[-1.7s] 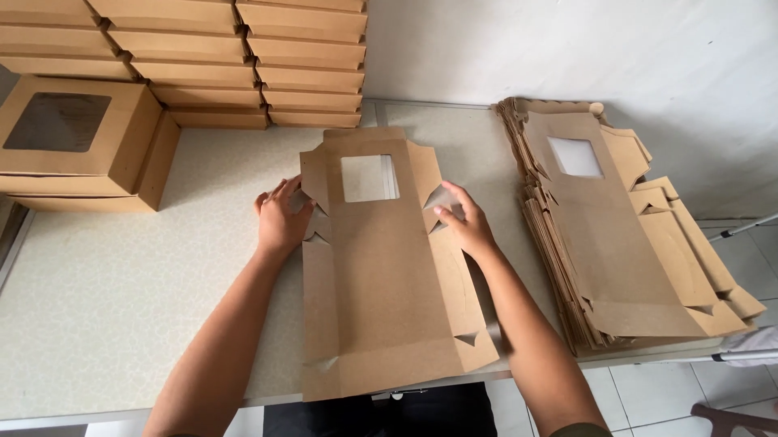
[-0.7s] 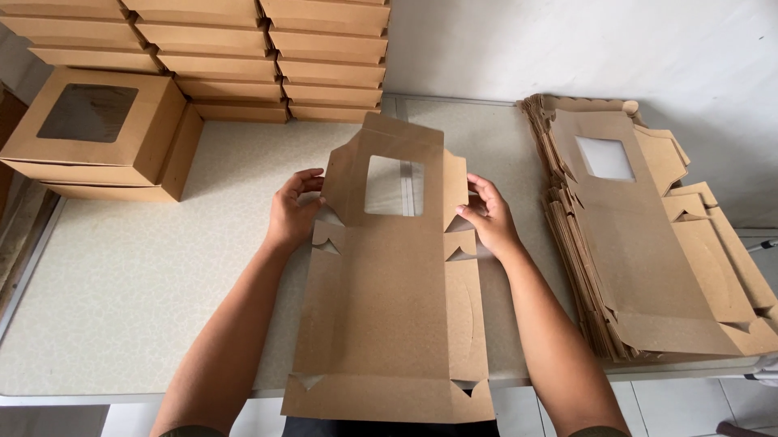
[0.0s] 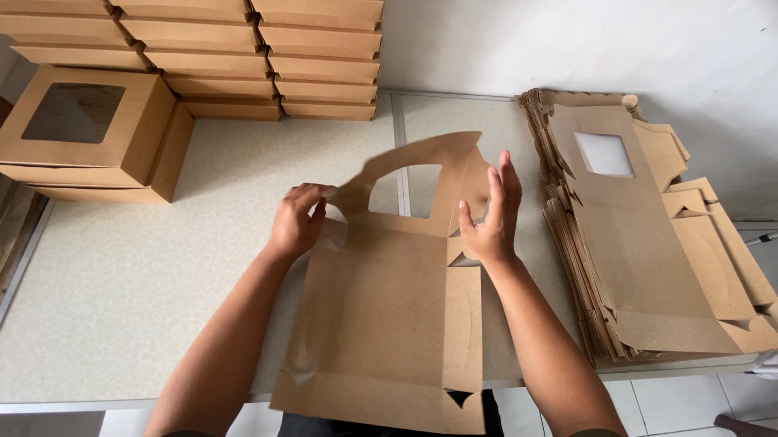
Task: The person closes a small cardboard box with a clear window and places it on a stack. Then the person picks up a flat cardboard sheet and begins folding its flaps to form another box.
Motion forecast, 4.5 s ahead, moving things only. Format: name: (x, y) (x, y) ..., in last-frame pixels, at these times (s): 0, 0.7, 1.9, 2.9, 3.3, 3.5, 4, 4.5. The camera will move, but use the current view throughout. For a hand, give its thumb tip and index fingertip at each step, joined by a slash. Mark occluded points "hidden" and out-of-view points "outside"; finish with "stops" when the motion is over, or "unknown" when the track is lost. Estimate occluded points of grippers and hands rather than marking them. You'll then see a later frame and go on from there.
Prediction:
flat brown cardboard box blank with window: (389, 279) (390, 288) (380, 321) (382, 313) (384, 314) (384, 315) (383, 314) (381, 305)
left hand: (322, 201)/(334, 198) (344, 209)/(351, 203) (373, 237)/(360, 193) (381, 229)/(364, 190) (380, 228)/(364, 189) (382, 226)/(364, 189) (387, 229)/(374, 191) (375, 221)/(364, 180)
right hand: (465, 197)/(491, 167) (466, 208)/(462, 196) (397, 235)/(393, 203) (396, 219)/(406, 191) (395, 224)/(409, 195) (398, 222)/(410, 196) (392, 225)/(395, 193) (387, 270)/(392, 223)

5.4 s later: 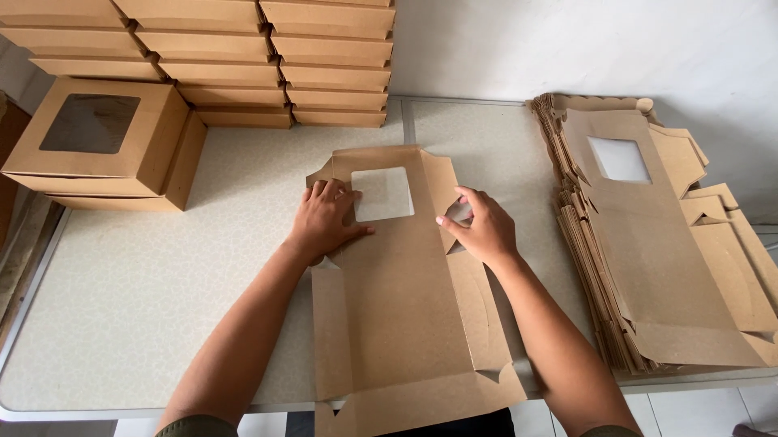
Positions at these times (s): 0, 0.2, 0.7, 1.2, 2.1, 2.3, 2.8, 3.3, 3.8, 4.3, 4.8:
left hand: (374, 230)/(357, 196) (373, 230)/(359, 195) (364, 243)/(359, 206) (409, 264)/(408, 230) (411, 274)/(417, 225) (411, 272)/(417, 223) (410, 270)/(417, 221) (409, 269)/(416, 222) (414, 259)/(415, 222) stops
right hand: (442, 224)/(457, 192) (436, 223)/(454, 178) (420, 241)/(421, 213) (411, 241)/(414, 215) (407, 240)/(419, 202) stops

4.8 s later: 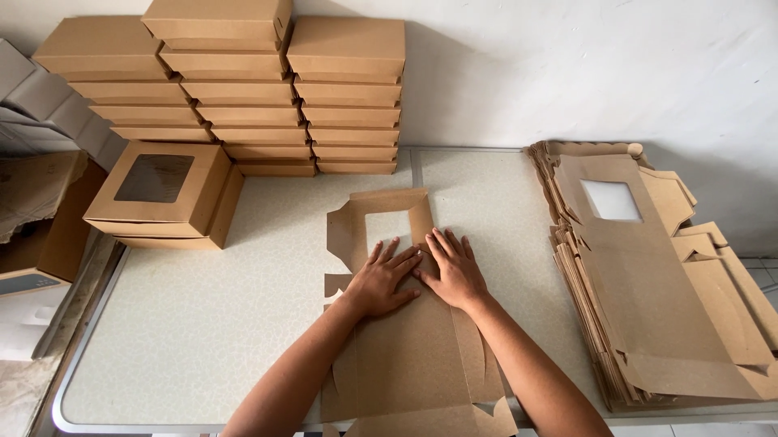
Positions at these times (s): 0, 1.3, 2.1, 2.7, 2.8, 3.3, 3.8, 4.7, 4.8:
flat brown cardboard box blank with window: (404, 308) (402, 311) (401, 307) (402, 292) (402, 290) (406, 290) (406, 290) (401, 285) (399, 284)
left hand: (422, 291)/(421, 257) (422, 295)/(420, 256) (424, 299)/(423, 256) (428, 280)/(424, 241) (429, 280)/(425, 241) (424, 280)/(424, 257) (425, 280)/(425, 257) (423, 294)/(418, 250) (422, 289)/(419, 252)
right hand: (419, 275)/(426, 237) (420, 276)/(426, 239) (406, 260)/(424, 224) (459, 254)/(464, 238) (464, 260)/(461, 238) (446, 272)/(441, 256) (438, 278)/(442, 270) (469, 322)/(467, 307) (460, 321)/(456, 310)

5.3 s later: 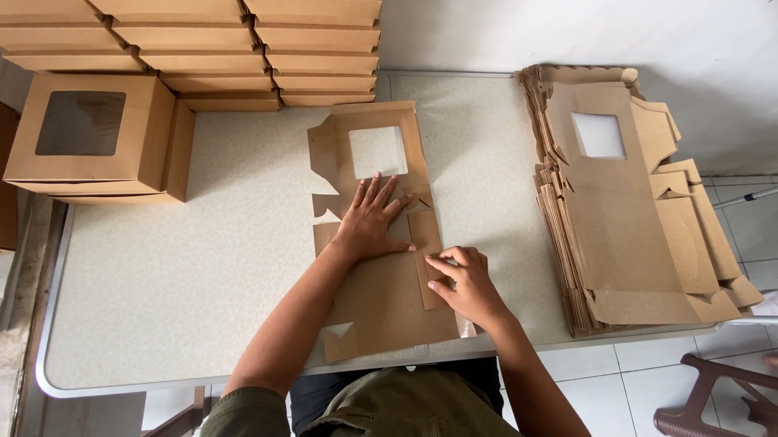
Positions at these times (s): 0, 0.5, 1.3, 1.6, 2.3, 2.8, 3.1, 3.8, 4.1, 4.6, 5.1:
left hand: (416, 251)/(412, 196) (424, 256)/(407, 199) (421, 250)/(403, 192) (422, 249)/(403, 193) (421, 247)/(407, 194) (427, 264)/(422, 206) (429, 322)/(438, 228) (435, 314)/(437, 225) (441, 327)/(454, 243) (378, 197)/(379, 193) (341, 172)/(316, 146)
right hand: (432, 285)/(426, 264) (441, 274)/(454, 228) (425, 218)/(454, 179) (428, 236)/(457, 192) (476, 303)/(474, 272) (442, 329)/(457, 274) (442, 332)/(455, 273) (448, 313)/(462, 251) (431, 259)/(439, 213) (393, 174)/(400, 162) (376, 192)/(389, 160)

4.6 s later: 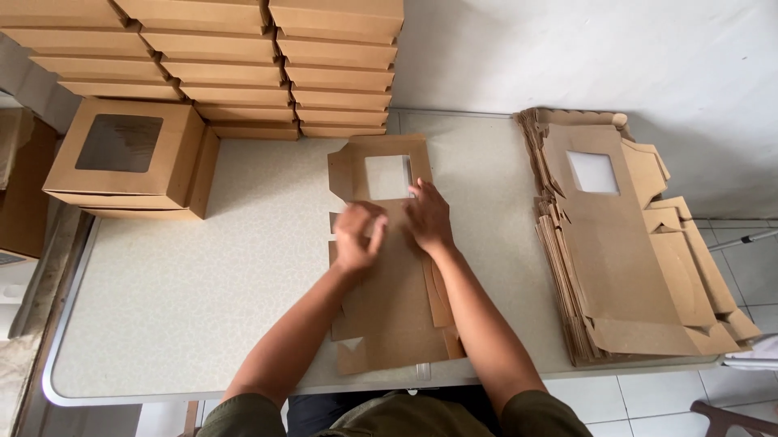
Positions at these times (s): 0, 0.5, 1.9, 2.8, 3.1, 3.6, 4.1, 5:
left hand: (386, 220)/(387, 217) (352, 197)/(331, 172) (381, 206)/(362, 177) (385, 173)/(370, 151) (387, 204)/(370, 182) (366, 225)/(343, 196) (378, 235)/(379, 224) (382, 235)/(375, 220)
right hand: (401, 200)/(408, 190) (384, 217)/(397, 188) (383, 205)/(386, 189) (390, 205)/(391, 187) (389, 205)/(393, 187) (387, 207)/(391, 188) (382, 203)/(393, 187) (384, 209)/(392, 186)

